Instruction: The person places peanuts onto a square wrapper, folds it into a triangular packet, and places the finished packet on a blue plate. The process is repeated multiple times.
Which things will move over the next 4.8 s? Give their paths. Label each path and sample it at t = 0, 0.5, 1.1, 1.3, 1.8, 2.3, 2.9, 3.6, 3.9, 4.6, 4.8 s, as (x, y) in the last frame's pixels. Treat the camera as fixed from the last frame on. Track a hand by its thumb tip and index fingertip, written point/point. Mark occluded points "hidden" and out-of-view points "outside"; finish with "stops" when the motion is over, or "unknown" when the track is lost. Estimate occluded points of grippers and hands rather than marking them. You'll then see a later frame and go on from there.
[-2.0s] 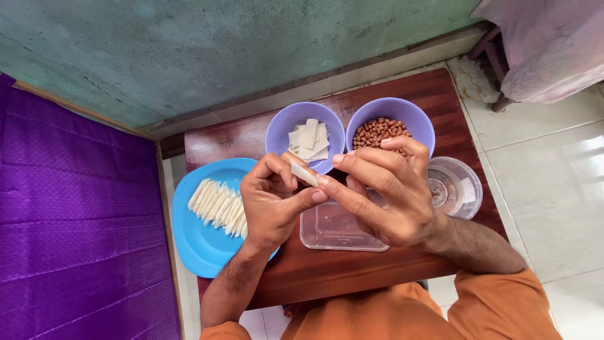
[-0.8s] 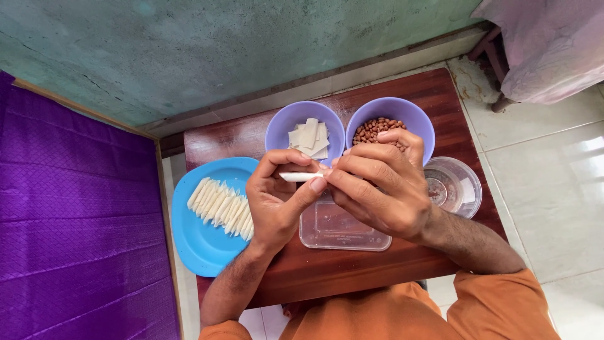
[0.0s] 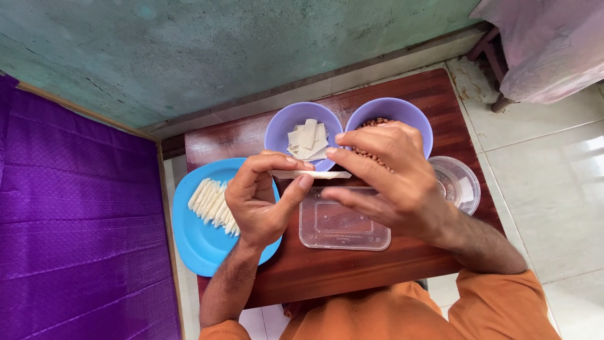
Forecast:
rolled white wrapper: (312, 175) (309, 175) (311, 175) (313, 177) (273, 213) (230, 229) (186, 201) (193, 204) (186, 199) hidden hidden
left hand: (309, 176)/(292, 168) (304, 176)/(288, 168) (310, 176)/(294, 165) (314, 179)/(299, 166) (279, 216)/(273, 212) (228, 230)/(226, 228) (187, 205)/(179, 203) (194, 206)/(191, 205) (190, 207)/(190, 204) (224, 181)/(220, 183) (258, 164)/(250, 162)
right hand: (324, 193)/(333, 154) (354, 158)/(352, 153) (342, 184)/(359, 151) (324, 185)/(328, 173) (281, 212)/(275, 214) (239, 228)/(232, 226) (198, 194)/(193, 195) (203, 196)/(199, 197) (201, 192)/(198, 196) (226, 163)/(224, 159) (272, 140)/(272, 139)

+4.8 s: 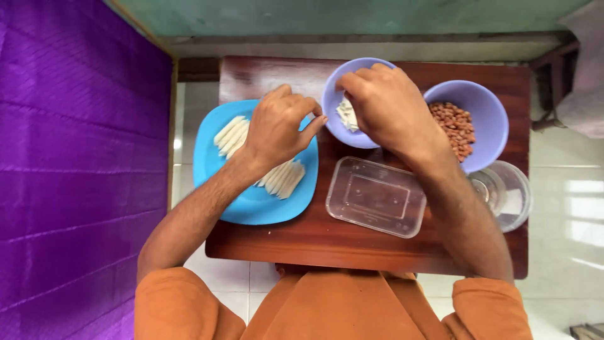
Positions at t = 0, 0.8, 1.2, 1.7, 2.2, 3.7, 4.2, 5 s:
square white wrapper: hidden (367, 101) (362, 97) (361, 70) (393, 93) (411, 199) (400, 206) (387, 204)
left hand: (321, 119)/(316, 115) (351, 93)/(352, 97) (354, 86)/(353, 86) (357, 56)/(353, 61) (382, 95)/(379, 84) (424, 202)/(422, 192) (419, 228)/(425, 211) (393, 213)/(404, 170)
right hand: (348, 96)/(349, 95) (405, 89)/(401, 90) (409, 84)/(410, 83) (388, 98)/(386, 88) (413, 104)/(415, 99) (453, 233)/(446, 231) (416, 236)/(412, 231) (418, 205)/(418, 191)

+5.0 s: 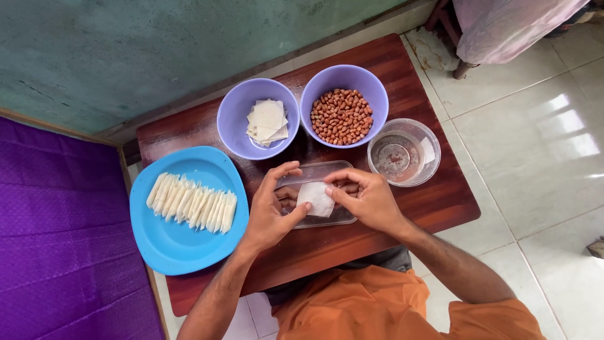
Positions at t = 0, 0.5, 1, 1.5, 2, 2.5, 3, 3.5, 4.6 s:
handful of peanuts: hidden hidden hidden hidden (343, 119) (346, 83) (356, 69) (359, 72) (341, 105)
left hand: (308, 206)/(297, 164) (314, 198)/(314, 195) (318, 200)/(323, 197) (331, 145)/(330, 106) (337, 126)/(330, 103) (326, 93)/(328, 86) (327, 92)/(328, 92) (330, 92)/(332, 92) (329, 111)/(329, 89)
right hand: (328, 189)/(324, 177) (355, 168)/(353, 161) (343, 137)/(327, 112) (348, 95)/(339, 92) (349, 120)/(342, 99) (352, 86)/(343, 80) (356, 71)/(345, 73) (360, 76)/(347, 79) (350, 106)/(343, 97)

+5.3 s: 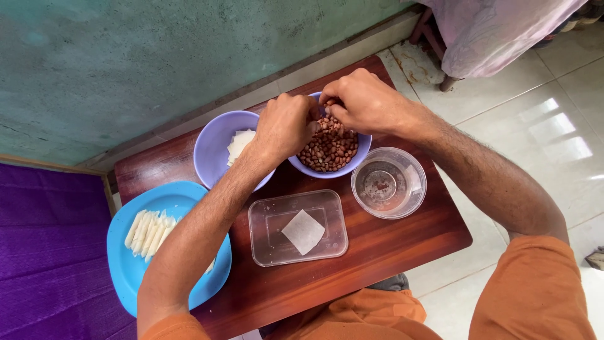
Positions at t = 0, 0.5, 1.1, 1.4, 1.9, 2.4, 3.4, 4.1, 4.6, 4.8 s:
square white wrapper: (303, 232) (303, 232) (303, 232) (303, 232) (303, 232) (303, 232) (287, 213) stops
left hand: (309, 124)/(313, 118) (309, 126)/(310, 121) (306, 130)/(306, 124) (296, 127)/(299, 124) (302, 166)/(300, 164) (299, 244)/(298, 239) (283, 233)/(284, 230) stops
right hand: (329, 108)/(324, 107) (329, 109)/(331, 110) (333, 114)/(318, 113) (328, 112)/(327, 117) (322, 120)/(318, 107) (324, 232)/(313, 222) (293, 229)/(291, 225) (295, 235)/(293, 232) (291, 232)/(294, 232) (290, 230)/(293, 228)

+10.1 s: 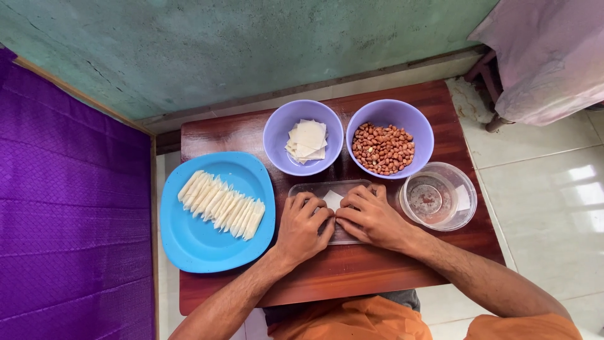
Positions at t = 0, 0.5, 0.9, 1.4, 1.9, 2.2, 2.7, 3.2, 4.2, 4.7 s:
square white wrapper: (332, 201) (331, 199) (331, 199) (331, 197) (331, 197) (331, 197) (331, 196) (329, 196) (331, 199) (337, 178)
left hand: (332, 217)/(331, 216) (331, 214)/(331, 213) (332, 215)/(332, 211) (330, 212)/(332, 207) (330, 209)/(330, 206) (330, 208)/(330, 206) (330, 207)/(330, 205) (329, 206)/(329, 203) (337, 220)/(328, 223) (350, 190)/(353, 181)
right hand: (340, 218)/(341, 218) (341, 213)/(341, 213) (340, 211)/(340, 210) (338, 210)/(338, 209) (337, 207)/(338, 207) (337, 208)/(337, 204) (337, 205)/(336, 202) (335, 206)/(334, 201) (342, 203)/(341, 198) (355, 181)/(352, 179)

